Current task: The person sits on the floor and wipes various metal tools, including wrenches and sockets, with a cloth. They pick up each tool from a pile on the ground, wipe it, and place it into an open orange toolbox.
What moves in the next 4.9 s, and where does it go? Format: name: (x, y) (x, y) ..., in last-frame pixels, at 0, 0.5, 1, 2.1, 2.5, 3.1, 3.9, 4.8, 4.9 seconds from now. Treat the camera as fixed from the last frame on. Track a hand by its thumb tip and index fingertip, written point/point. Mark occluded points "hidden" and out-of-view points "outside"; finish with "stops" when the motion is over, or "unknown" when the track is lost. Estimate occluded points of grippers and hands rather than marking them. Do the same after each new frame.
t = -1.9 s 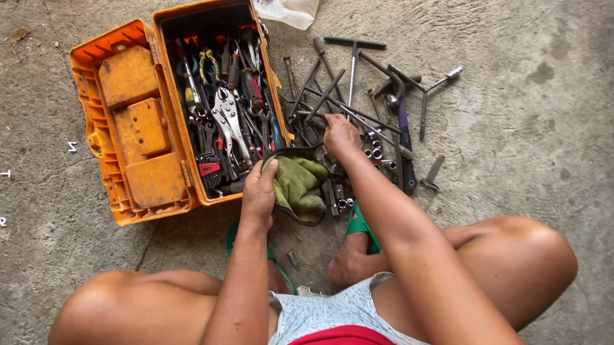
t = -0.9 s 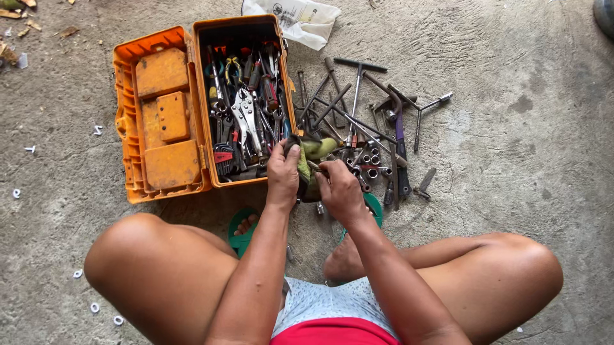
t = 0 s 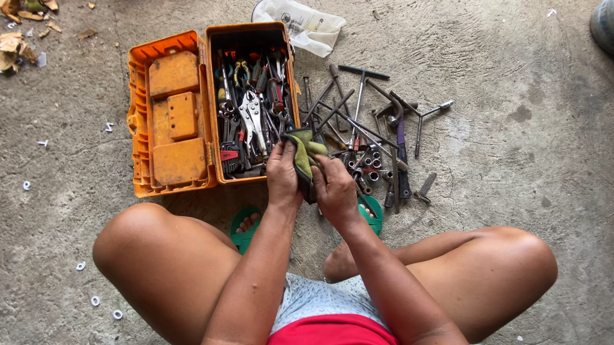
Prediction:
green and dark cloth: (305, 158) (300, 153) (315, 158) (337, 191) (299, 194) (284, 188) (307, 170) stops
slim metal rod tool: (315, 161) (310, 158) (299, 127) (344, 139) (326, 143) (256, 167) stops
left hand: (287, 141)/(296, 136) (275, 136)/(285, 129) (303, 143)/(313, 139) (335, 165)/(341, 164) (300, 168)/(297, 174) (282, 167)/(287, 171) (301, 145)/(305, 147) stops
right hand: (316, 167)/(321, 158) (316, 169)/(319, 166) (325, 159)/(315, 170) (347, 122)/(338, 132) (326, 124)/(324, 119) (297, 147)/(295, 144) (330, 132)/(334, 131) (327, 123)/(330, 120) (331, 116)/(335, 117)

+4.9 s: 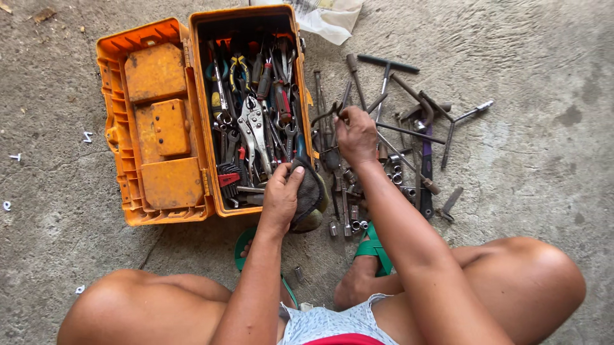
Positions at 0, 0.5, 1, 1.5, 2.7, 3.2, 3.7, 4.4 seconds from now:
green and dark cloth: (309, 196) (303, 192) (322, 215) (315, 214) (333, 220) (313, 224) (334, 196) (330, 207)
small curved metal wrench: (327, 114) (332, 166) hidden hidden (333, 176) (329, 176) hidden hidden
left hand: (300, 167)/(305, 169) (288, 169)/(291, 160) (310, 183)/(316, 187) (291, 174)/(308, 182) (335, 196)/(335, 184) (309, 181)/(311, 182) (316, 187)/(312, 181) (320, 193)/(324, 187)
right hand: (337, 119)/(342, 120) (342, 168)/(344, 165) (333, 203)/(325, 210) (338, 198)/(336, 208) (354, 177)/(343, 183) (332, 206)/(318, 203) (351, 179)/(354, 157) (339, 189)/(332, 188)

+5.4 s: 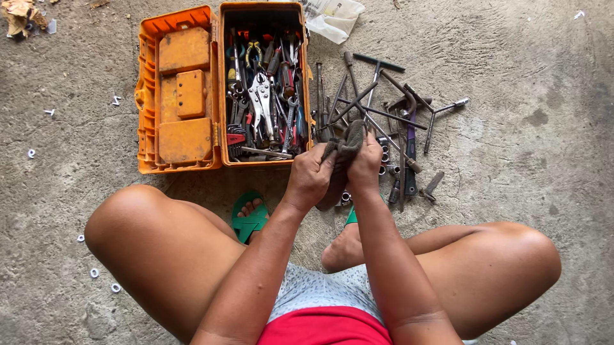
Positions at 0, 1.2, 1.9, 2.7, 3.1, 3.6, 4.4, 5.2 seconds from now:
green and dark cloth: (341, 158) (307, 171) (292, 161) (303, 152) (325, 151) (317, 154) (315, 149) (278, 133)
long black-handled screwdriver: hidden hidden hidden hidden hidden hidden (341, 142) (305, 169)
left hand: (335, 152)/(335, 149) (290, 141)/(289, 141) (279, 145)/(277, 148) (305, 126)/(297, 131) (313, 152)/(304, 150) (311, 150)/(312, 154) (306, 136)/(309, 124) (242, 104)/(257, 112)
right hand: (359, 129)/(346, 133) (318, 145)/(313, 142) (271, 69)/(275, 67) (312, 154)/(309, 148) (348, 142)/(349, 143) (325, 146)/(341, 141) (346, 168)/(351, 163) (319, 189)/(324, 185)

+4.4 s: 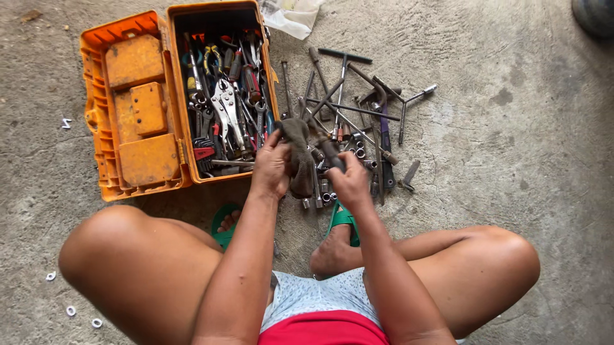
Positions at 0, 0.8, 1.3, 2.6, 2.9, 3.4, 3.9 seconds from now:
green and dark cloth: (298, 155) (259, 143) (277, 160) (281, 159) (288, 163) (285, 157) (266, 155)
long black-handled screwdriver: (324, 145) (291, 180) (293, 166) (244, 134) (251, 136) (254, 125) (301, 114)
left hand: (289, 142)/(290, 130) (218, 117)/(235, 124) (289, 142)/(289, 142) (261, 133)/(267, 133) (278, 142)/(275, 137) (276, 139)/(276, 143) (235, 140)/(241, 146)
right hand: (332, 171)/(335, 164) (307, 199)/(311, 193) (307, 173)/(302, 153) (289, 181)/(286, 157) (302, 160)/(304, 147) (305, 163)/(305, 150) (314, 119)/(320, 113)

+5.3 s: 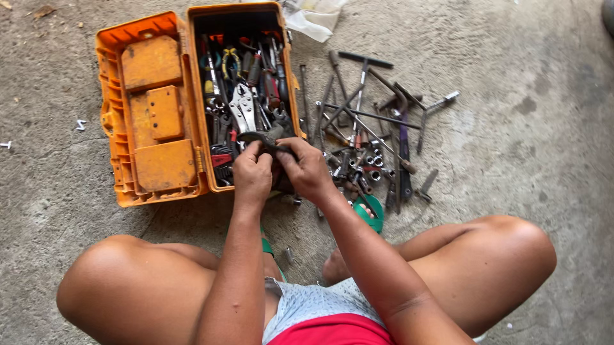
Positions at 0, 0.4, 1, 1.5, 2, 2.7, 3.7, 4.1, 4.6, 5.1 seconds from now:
green and dark cloth: (272, 149) (335, 196) (313, 181) (306, 176) (322, 170) (316, 184) (328, 161) (321, 165) (321, 162) (329, 169)
small amber-handled screwdriver: hidden hidden hidden (341, 134) (332, 155) (316, 154) (314, 148) (313, 146) (308, 142) (314, 144)
left hand: (267, 150)/(269, 136) (307, 169)/(306, 168) (298, 158)/(299, 164) (288, 152)/(290, 157) (328, 165)/(323, 145) (283, 154)/(300, 152) (312, 156)/(322, 148) (310, 160)/(318, 151) (322, 157)/(327, 149) (331, 165)/(330, 153)
right hand: (281, 152)/(280, 142) (337, 143)/(332, 141) (343, 142)/(342, 132) (338, 138)/(346, 132) (344, 153)/(342, 149) (331, 173)/(335, 165) (329, 180)/(333, 173) (334, 177)/(337, 168) (335, 165)/(324, 167) (333, 161)/(320, 156)

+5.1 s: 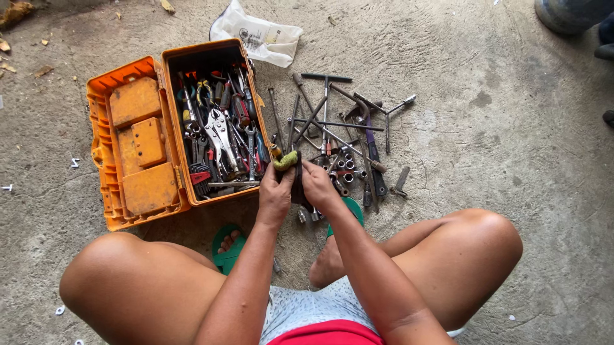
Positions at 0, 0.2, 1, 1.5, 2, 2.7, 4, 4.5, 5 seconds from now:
green and dark cloth: (292, 171) (291, 178) (297, 187) (289, 175) (292, 176) (291, 178) (203, 194) (217, 180) (279, 178)
small amber-handled screwdriver: (276, 151) (282, 143) (315, 153) (309, 158) (310, 155) (300, 159) (229, 176) (224, 177) (217, 178)
left hand: (291, 166)/(291, 158) (289, 164)/(292, 157) (290, 170)/(296, 165) (294, 170)/(295, 166) (291, 169)/(295, 161) (293, 171)/(295, 163) (195, 185)/(192, 185) (218, 173)/(208, 167) (276, 169)/(270, 164)
right hand: (296, 165)/(286, 163) (296, 168)/(288, 168) (305, 158)/(310, 154) (301, 160)/(301, 159) (304, 158)/(304, 159) (298, 166)/(293, 162) (249, 178)/(243, 178) (245, 176)/(247, 171) (292, 170)/(290, 168)

